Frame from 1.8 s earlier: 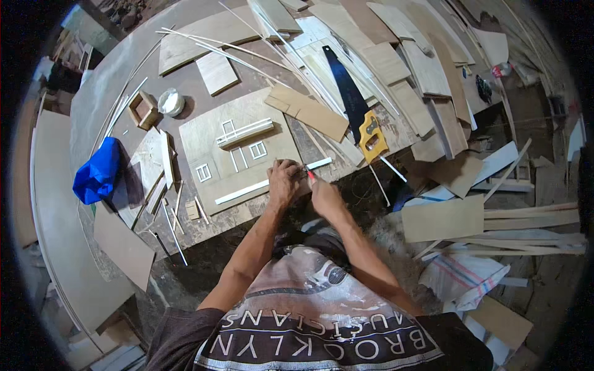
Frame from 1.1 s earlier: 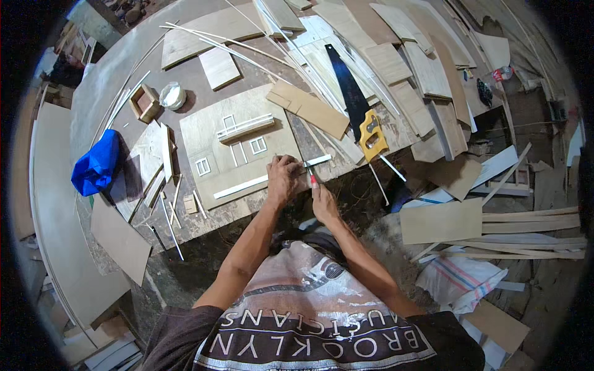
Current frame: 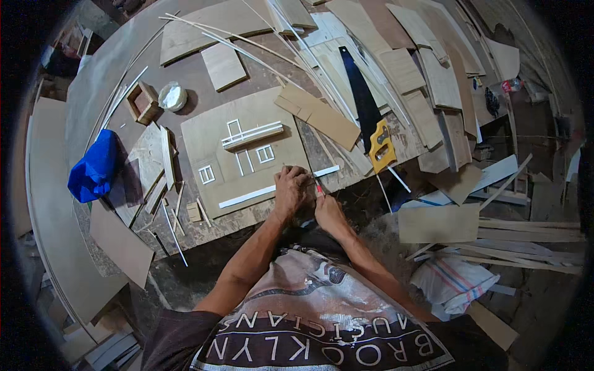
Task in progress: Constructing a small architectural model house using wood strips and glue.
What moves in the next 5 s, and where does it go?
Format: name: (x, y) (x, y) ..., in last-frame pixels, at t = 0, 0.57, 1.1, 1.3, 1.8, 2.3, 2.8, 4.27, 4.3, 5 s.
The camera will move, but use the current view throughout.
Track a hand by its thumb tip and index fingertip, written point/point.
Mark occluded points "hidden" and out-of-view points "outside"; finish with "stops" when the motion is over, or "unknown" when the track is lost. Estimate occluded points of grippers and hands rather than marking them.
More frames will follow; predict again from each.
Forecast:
red utility knife: (318, 189) (317, 182) (318, 188) (318, 190) (332, 187) (318, 192) (318, 189) (330, 165) stops
long flat pale wood strip: (265, 191) (263, 188) (266, 190) (265, 191) (264, 187) (264, 187) (266, 188) (278, 202) (277, 202) (164, 155)
left hand: (304, 187)/(309, 175) (300, 185)/(307, 172) (309, 188)/(309, 176) (310, 190)/(310, 178) (302, 184)/(307, 173) (305, 179)/(306, 173) (306, 181)/(308, 175) (317, 167)/(321, 158) (314, 163)/(317, 154) (145, 190)/(147, 189)
right hand: (319, 193)/(320, 204) (316, 186)/(317, 192) (317, 192)/(317, 195) (318, 192)/(318, 194) (330, 190)/(329, 199) (317, 194)/(319, 198) (319, 194)/(320, 202) (333, 168)/(334, 160) (332, 167)/(334, 157) (149, 179)/(155, 177)

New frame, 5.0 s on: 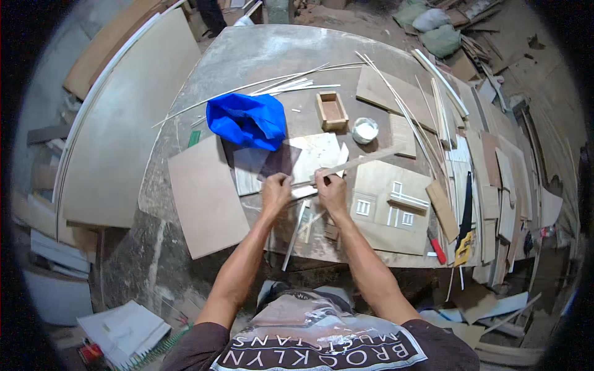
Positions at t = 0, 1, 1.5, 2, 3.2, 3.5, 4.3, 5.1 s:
long flat pale wood strip: (340, 168) (307, 177) (313, 147) (315, 218) (315, 182) (302, 188) (311, 191) (311, 192)
left hand: (291, 180)/(291, 180) (286, 183)/(282, 162) (289, 188)/(285, 165) (294, 183)/(297, 177) (315, 193)/(319, 201) (306, 189)/(310, 191) (310, 197)/(314, 199) (310, 199)/(313, 201)
right hand: (315, 175)/(316, 177) (295, 168)/(296, 167) (300, 167)/(300, 163) (318, 234)/(320, 234) (334, 141)/(332, 144) (363, 140)/(361, 127) (338, 162)/(332, 154) (331, 169)/(324, 163)

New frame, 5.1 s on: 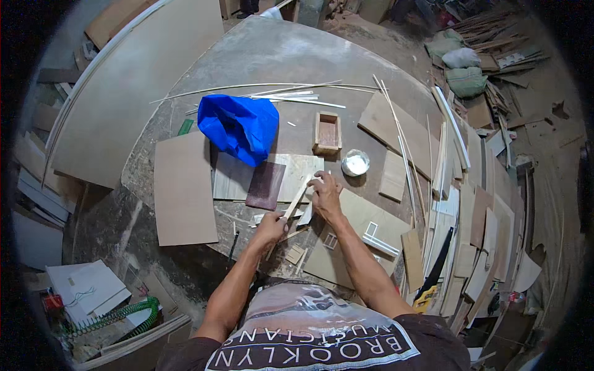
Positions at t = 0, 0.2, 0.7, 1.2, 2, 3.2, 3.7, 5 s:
long flat pale wood strip: (289, 211) (290, 212) (289, 214) (287, 214) (292, 217) (294, 193) (311, 200) (304, 201)
left hand: (286, 219)/(289, 221) (288, 218)/(291, 219) (288, 218)/(292, 222) (287, 223)/(294, 220) (289, 214)/(298, 214) (297, 202)/(304, 194) (280, 188)/(287, 192) (271, 200)/(273, 204)
right hand: (315, 194)/(310, 186) (313, 201)/(307, 193) (308, 217)/(300, 206) (303, 221)/(296, 210) (312, 246)/(300, 229) (309, 237)/(312, 225) (341, 223)/(344, 203) (356, 180)/(359, 166)

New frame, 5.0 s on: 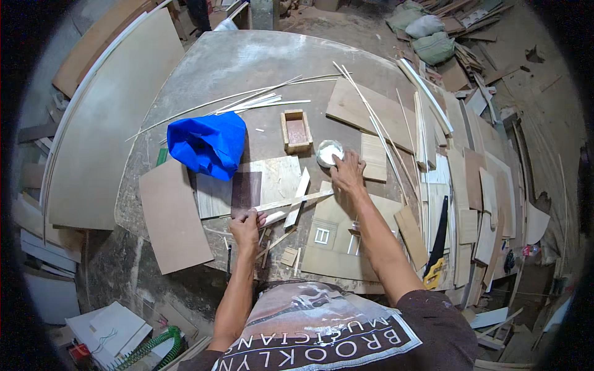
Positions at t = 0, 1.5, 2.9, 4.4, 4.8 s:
left hand: (253, 209)/(256, 212) (257, 214)/(261, 216) (257, 215)/(262, 217) (267, 215)/(272, 215) (269, 216)/(274, 214)
right hand: (334, 170)/(335, 156) (303, 217)/(303, 199) (336, 204)/(338, 187) (288, 233)/(277, 209) (288, 235)/(272, 213)

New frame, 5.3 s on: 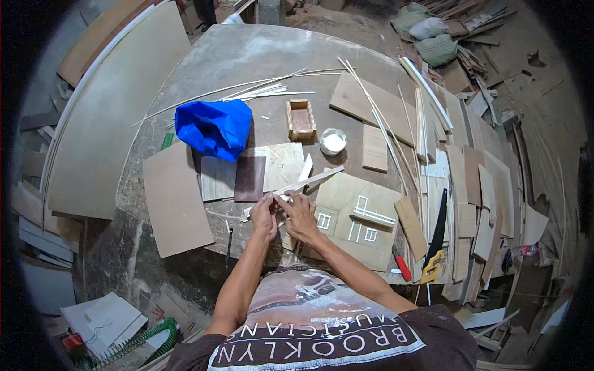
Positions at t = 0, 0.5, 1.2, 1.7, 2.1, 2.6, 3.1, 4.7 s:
right hand: (290, 220)/(278, 196) (319, 206)/(317, 184) (343, 186)/(349, 166) (312, 207)/(308, 183) (308, 206)/(302, 182) (284, 221)/(271, 202) (317, 198)/(310, 172) (320, 202)/(327, 175)

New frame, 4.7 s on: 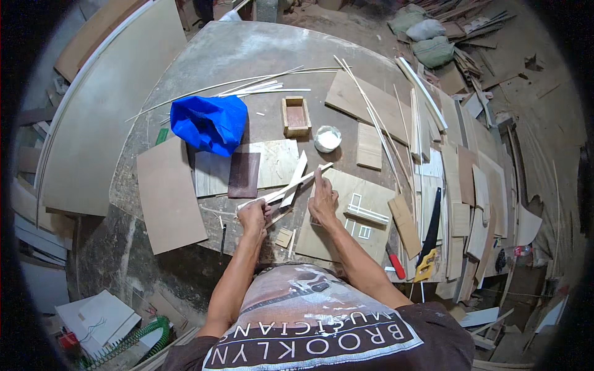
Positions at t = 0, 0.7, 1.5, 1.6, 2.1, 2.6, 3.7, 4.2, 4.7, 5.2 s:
long flat pale wood strip: (287, 188) (296, 189) (342, 250) (341, 251) (337, 247) (336, 243) (336, 237) stops
left hand: (262, 198)/(263, 201) (261, 206)/(263, 205) (293, 247)/(291, 252) (292, 243)/(291, 249) (298, 234)/(299, 240) (300, 235)/(298, 233) (300, 230)/(292, 224) stops
right hand: (315, 199)/(322, 172) (291, 223)/(287, 184) (384, 250)/(384, 238) (383, 251)/(384, 239) (374, 250)/(379, 243) (375, 249)/(383, 245) (370, 251)/(379, 243) stops

